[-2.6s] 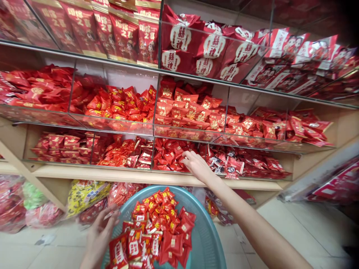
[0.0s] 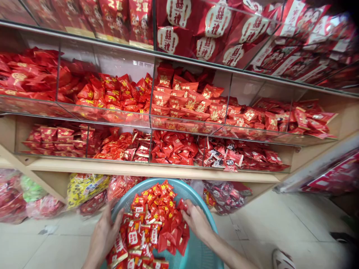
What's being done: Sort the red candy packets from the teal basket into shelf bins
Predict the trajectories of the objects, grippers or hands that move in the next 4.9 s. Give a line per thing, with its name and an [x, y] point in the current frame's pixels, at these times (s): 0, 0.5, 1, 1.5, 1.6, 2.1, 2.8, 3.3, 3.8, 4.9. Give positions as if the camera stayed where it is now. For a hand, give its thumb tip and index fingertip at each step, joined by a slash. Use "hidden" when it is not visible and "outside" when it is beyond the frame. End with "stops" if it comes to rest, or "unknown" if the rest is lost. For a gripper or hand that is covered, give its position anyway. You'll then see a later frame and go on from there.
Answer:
red candy packet with gold emblem: hidden hidden [181, 148] [169, 188] [164, 204] [167, 214] [191, 198] [183, 202] [182, 201] hidden
left hand: [122, 209]/[118, 200] [121, 209]/[117, 200] [121, 208]/[118, 200] [152, 204]/[154, 191] [156, 204]/[161, 194] [160, 207]/[173, 208] [134, 204]/[146, 202] [115, 205]/[115, 201] [116, 208]/[112, 202] [128, 200]/[127, 191]
right hand: [182, 211]/[182, 208] [179, 148]/[180, 152] [182, 144]/[184, 150] [175, 194]/[175, 202] [167, 209]/[167, 217] [186, 205]/[183, 206] [198, 194]/[196, 199] [189, 196]/[187, 202] [186, 163]/[183, 161] [184, 165]/[183, 167]

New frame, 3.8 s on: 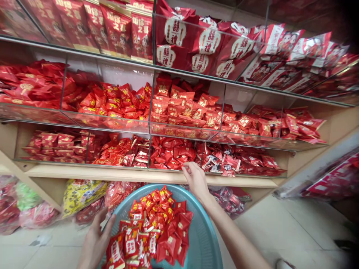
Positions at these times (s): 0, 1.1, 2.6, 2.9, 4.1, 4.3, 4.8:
red candy packet with gold emblem: hidden [170, 168] [169, 220] [168, 220] [168, 217] [165, 218] [164, 229]
left hand: [114, 215]/[110, 209] [126, 206]/[126, 197] [155, 219]/[155, 221] [155, 220]/[154, 223] [155, 238]/[161, 226] [152, 225]/[150, 217] [154, 228]/[157, 222]
right hand: [184, 168]/[181, 167] [182, 170]/[181, 172] [181, 205]/[178, 212] [182, 206]/[178, 212] [176, 210]/[170, 212] [173, 214]/[167, 211] [174, 214]/[168, 214]

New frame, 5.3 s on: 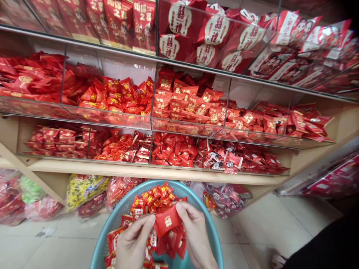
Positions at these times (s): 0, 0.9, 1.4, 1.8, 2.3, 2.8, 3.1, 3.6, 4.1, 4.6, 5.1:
red candy packet with gold emblem: [167, 220] [175, 217] [166, 240] [167, 233] [169, 214] [165, 221] [166, 223] hidden hidden hidden hidden
red candy packet with gold emblem: hidden hidden hidden hidden hidden hidden hidden hidden hidden [167, 193] [161, 220]
left hand: [155, 222]/[155, 217] [136, 214]/[137, 208] [160, 231]/[160, 235] [160, 229]/[159, 236] [149, 212]/[149, 209] [137, 214]/[138, 209] [137, 214]/[137, 209] [134, 216]/[134, 211] [131, 218]/[133, 213] [142, 211]/[142, 197] [149, 219]/[152, 225]
right hand: [179, 205]/[173, 208] [178, 222]/[176, 224] [169, 239]/[167, 240] [171, 226]/[170, 235] [172, 209]/[173, 213] [165, 224]/[165, 215] [167, 226]/[169, 214] [184, 170]/[180, 167] [182, 160]/[179, 162] [182, 192]/[178, 195] [175, 213]/[171, 219]

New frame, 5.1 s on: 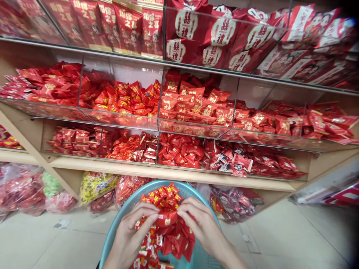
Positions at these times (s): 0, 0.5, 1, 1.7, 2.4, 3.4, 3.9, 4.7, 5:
red candy packet with gold emblem: [167, 219] [169, 223] [167, 225] [173, 216] [166, 226] [168, 219] [197, 210] [192, 218] [189, 217]
left hand: [156, 217]/[158, 223] [157, 214]/[158, 220] [161, 214]/[162, 218] [159, 212]/[157, 203] [162, 219]/[163, 212] [170, 225]/[168, 217] [152, 214]/[155, 210] [151, 216]/[153, 211] [149, 217]/[152, 211]
right hand: [181, 213]/[177, 218] [182, 212]/[182, 220] [169, 215]/[168, 220] [171, 217]/[171, 214] [180, 216]/[177, 208] [172, 228]/[172, 220] [199, 211]/[200, 205] [193, 218]/[191, 211] [190, 217]/[191, 210]

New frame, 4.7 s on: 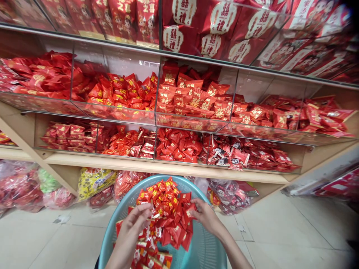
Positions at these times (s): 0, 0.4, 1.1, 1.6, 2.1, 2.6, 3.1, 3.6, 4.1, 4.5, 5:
red candy packet with gold emblem: hidden hidden hidden hidden hidden hidden [179, 184] [168, 201] [171, 212] [181, 206] [174, 214]
left hand: [149, 209]/[152, 205] [148, 210]/[151, 205] [143, 208]/[146, 203] [137, 205]/[139, 201] [135, 207]/[136, 203] [137, 208]/[139, 203] [156, 206]/[159, 203] [167, 212]/[168, 215] [161, 212]/[161, 209] [156, 208]/[156, 208] [162, 215]/[162, 216]

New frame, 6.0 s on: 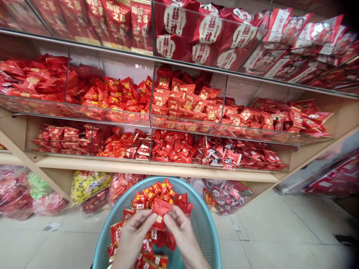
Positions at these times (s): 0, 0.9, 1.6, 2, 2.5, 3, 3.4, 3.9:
red candy packet with gold emblem: [161, 214] [189, 196] [188, 196] [186, 206] [179, 197] stops
left hand: [158, 217]/[157, 214] [115, 213]/[114, 208] [117, 214]/[117, 209] stops
right hand: [165, 215]/[162, 205] [191, 194]/[190, 191] [190, 194]/[191, 193] [188, 204]/[187, 202] [181, 195]/[182, 194] [184, 197]/[183, 198] [180, 196]/[181, 198] [179, 163]/[178, 165]

